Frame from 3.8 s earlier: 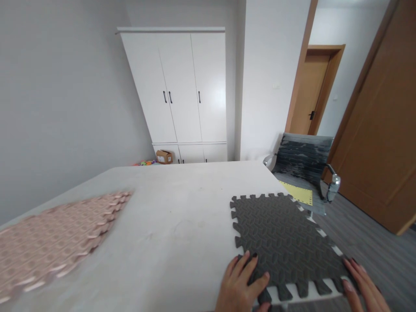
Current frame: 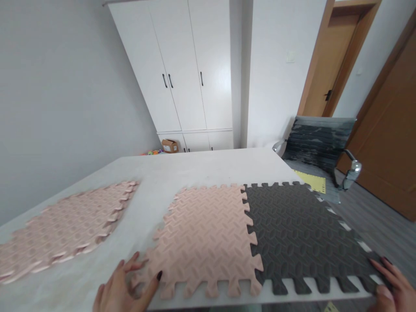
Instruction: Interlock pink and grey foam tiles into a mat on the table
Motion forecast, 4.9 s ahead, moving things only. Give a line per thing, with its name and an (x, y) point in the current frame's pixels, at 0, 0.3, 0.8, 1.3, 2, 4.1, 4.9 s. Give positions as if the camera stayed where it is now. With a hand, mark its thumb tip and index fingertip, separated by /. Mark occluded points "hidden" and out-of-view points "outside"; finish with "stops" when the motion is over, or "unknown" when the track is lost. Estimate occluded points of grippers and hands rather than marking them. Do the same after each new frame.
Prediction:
pink foam tile: hidden (207, 232) (205, 231) (199, 240) stops
pink foam tile: (68, 224) (68, 224) (68, 224) (68, 224) (68, 224) (225, 141) (264, 167)

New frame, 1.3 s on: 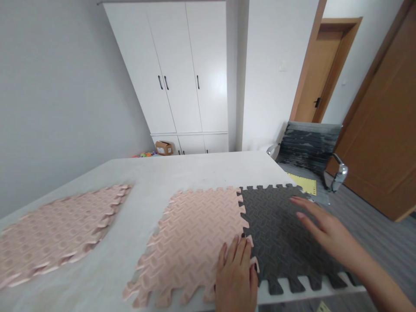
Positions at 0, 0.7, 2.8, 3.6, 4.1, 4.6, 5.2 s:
pink foam tile: (57, 228) (57, 228) (223, 145) (259, 170) stops
left hand: (248, 266)/(253, 242) (250, 267)/(252, 241) (207, 170)/(202, 170) (244, 188)/(241, 182) (252, 195)/(249, 188) (256, 199)/(253, 191) (263, 199)/(258, 192)
right hand: (303, 217)/(293, 201) (241, 207)/(238, 194) (271, 175)/(266, 169) (293, 184)/(293, 183) (295, 184)/(295, 184) (293, 187)/(288, 181) (287, 188)/(286, 189)

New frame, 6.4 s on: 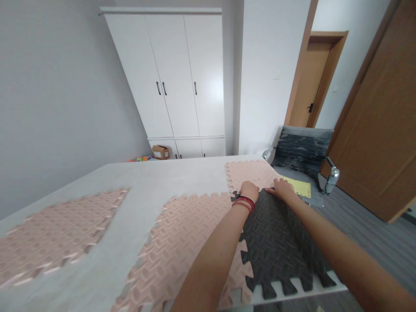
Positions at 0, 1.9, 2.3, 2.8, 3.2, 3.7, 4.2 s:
pink foam tile: (60, 231) (56, 222) (200, 162) (205, 180) stops
left hand: (261, 196)/(257, 190) (99, 208)/(90, 211) (170, 186)/(168, 186) (175, 195)/(172, 194) stops

